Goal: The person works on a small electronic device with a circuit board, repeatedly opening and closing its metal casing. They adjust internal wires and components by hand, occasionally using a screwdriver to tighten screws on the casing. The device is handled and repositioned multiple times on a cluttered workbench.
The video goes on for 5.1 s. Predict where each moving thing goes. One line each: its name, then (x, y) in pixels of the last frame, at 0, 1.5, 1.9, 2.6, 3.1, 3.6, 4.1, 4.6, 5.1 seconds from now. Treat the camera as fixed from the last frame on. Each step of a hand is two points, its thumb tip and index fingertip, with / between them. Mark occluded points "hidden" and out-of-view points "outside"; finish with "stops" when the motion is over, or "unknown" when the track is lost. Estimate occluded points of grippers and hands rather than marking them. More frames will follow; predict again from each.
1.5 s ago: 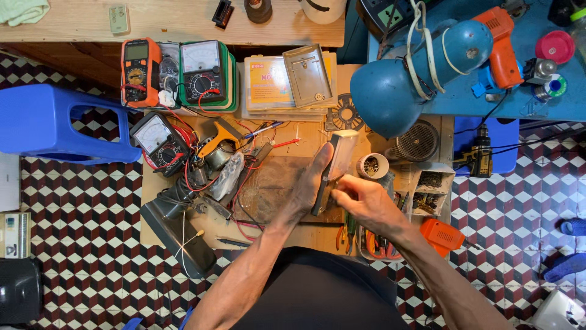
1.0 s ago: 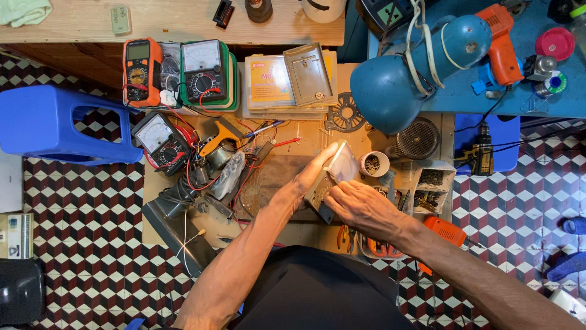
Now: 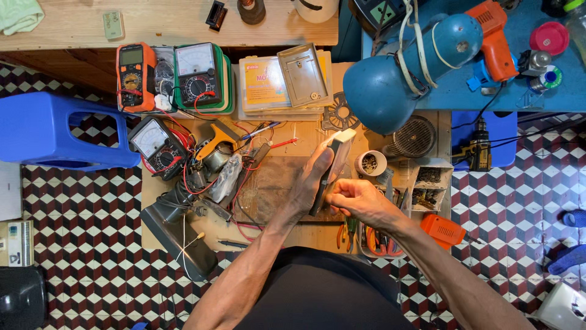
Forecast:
beige analog multimeter with exposed circuit board: (333, 171) (318, 170) (319, 169) (319, 171) (318, 172) (320, 164) (320, 161) (304, 158) (316, 160)
left hand: (326, 151)/(340, 141) (298, 148)/(327, 148) (300, 143)/(330, 146) (300, 143)/(331, 151) (301, 149)/(330, 157) (313, 150)/(321, 130) (305, 144)/(321, 130) (267, 135)/(320, 128) (282, 131)/(332, 130)
right hand: (329, 198)/(333, 206) (324, 185)/(330, 197) (323, 193)/(327, 188) (320, 195)/(326, 194) (323, 187)/(322, 200) (326, 178)/(322, 191) (332, 175)/(329, 188) (353, 177)/(344, 181) (344, 172)/(329, 169)

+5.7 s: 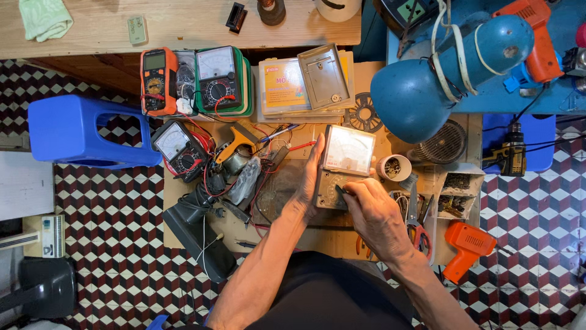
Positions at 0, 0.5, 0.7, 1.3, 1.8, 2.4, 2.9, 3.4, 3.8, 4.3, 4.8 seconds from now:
beige analog multimeter with exposed circuit board: (345, 169) (346, 179) (342, 181) (353, 195) (354, 193) (336, 175) (341, 177) (344, 173) (345, 170) (362, 164) (366, 168)
left hand: (317, 136)/(361, 143) (326, 144)/(360, 154) (322, 144)/(355, 156) (335, 152)/(365, 171) (336, 150)/(363, 169) (324, 156)/(327, 143) (335, 161)/(321, 140) (344, 158)/(322, 138) (347, 155)/(324, 140) (322, 158)/(319, 135) (334, 166)/(318, 140)
right hand: (346, 200)/(347, 187) (347, 210)/(347, 197) (353, 195)/(355, 186) (354, 176)/(356, 172) (359, 174)/(358, 169) (370, 196)/(367, 180) (353, 198)/(357, 172) (358, 192)/(356, 172) (361, 190)/(357, 173) (347, 197)/(389, 156) (352, 198)/(393, 162)

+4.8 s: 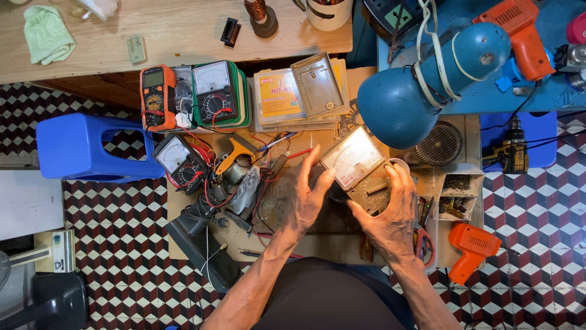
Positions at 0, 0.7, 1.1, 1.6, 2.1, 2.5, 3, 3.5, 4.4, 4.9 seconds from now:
beige analog multimeter with exposed circuit board: (363, 173) (363, 174) (364, 174) (357, 177) (356, 180) (358, 182) (357, 182) (358, 182) (344, 181) (290, 199)
left hand: (331, 173)/(316, 147) (359, 184)/(329, 142) (358, 183)/(328, 144) (343, 165)/(330, 148) (331, 156)/(328, 156) (328, 168)/(328, 154) (331, 166)/(330, 155) (326, 152)/(327, 151) (313, 156)/(326, 160) (256, 179)/(267, 177)
right hand: (352, 203)/(389, 166) (350, 202)/(386, 173) (350, 204)/(384, 174) (345, 209)/(381, 177) (341, 211)/(374, 178) (350, 211)/(377, 179) (350, 212)/(375, 180) (351, 215)/(379, 180) (372, 186)/(337, 182) (369, 183)/(372, 178)

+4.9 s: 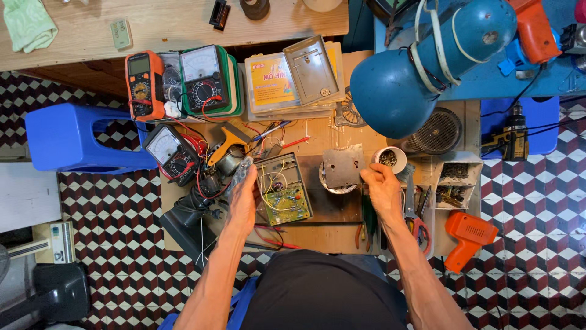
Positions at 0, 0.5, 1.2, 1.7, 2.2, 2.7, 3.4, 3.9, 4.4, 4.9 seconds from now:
beige analog multimeter with exposed circuit board: (284, 190) (335, 170) (338, 166) stops
left hand: (251, 169)/(262, 168) (311, 145)/(311, 162) (304, 145)/(307, 146) (325, 168)/(325, 172) (315, 165)/(321, 169) (309, 163)/(313, 168) (308, 178)/(310, 175) (331, 169)/(331, 166) (324, 176)/(320, 169) (331, 179)/(329, 172)
right hand: (366, 172)/(369, 166) (375, 181)/(374, 176) (380, 183)/(376, 179) (398, 204)/(397, 197) (397, 204)/(393, 197) (363, 183)/(365, 182) (360, 190)/(365, 194) (368, 170)/(368, 162) (355, 168)/(355, 169) (360, 168)/(359, 171)

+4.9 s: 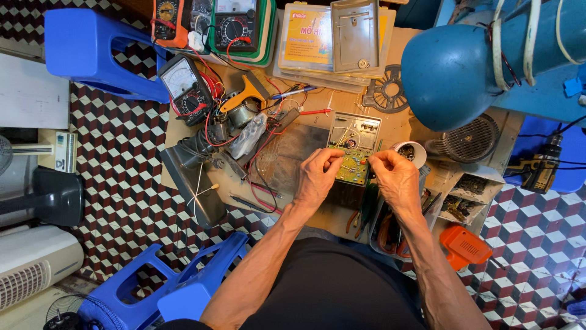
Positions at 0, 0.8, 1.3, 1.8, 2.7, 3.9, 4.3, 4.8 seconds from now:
left hand: (340, 160)/(340, 153) (339, 163)/(341, 156) (356, 155)/(362, 143) (312, 147)/(309, 129) (317, 141)/(319, 134) (359, 163)/(358, 152) (356, 163)/(353, 159) (354, 162)/(351, 158)

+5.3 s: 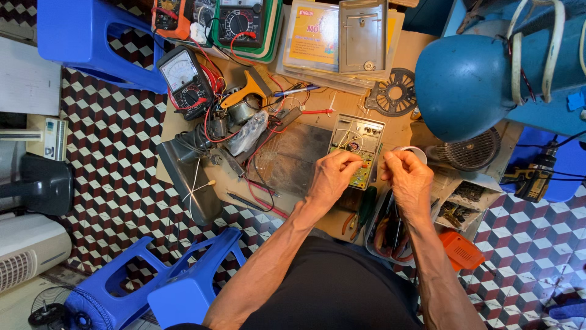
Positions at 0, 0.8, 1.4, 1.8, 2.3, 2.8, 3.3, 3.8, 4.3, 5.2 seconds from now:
left hand: (360, 163)/(360, 160) (357, 162)/(358, 158) (325, 147)/(323, 134) (335, 168)/(335, 166) (342, 159)/(337, 154) (336, 154)/(334, 154) (320, 145)/(318, 144) (331, 163)/(329, 163) (340, 161)/(338, 158) (333, 162)/(339, 156)
right hand: (387, 155)/(382, 160) (416, 173)/(414, 167) (374, 159)/(374, 157) (353, 176)/(357, 170) (342, 170)/(345, 167) (342, 175)/(346, 171) (336, 161)/(342, 159) (340, 168)/(344, 171) (347, 166)/(345, 166) (348, 165)/(352, 150)

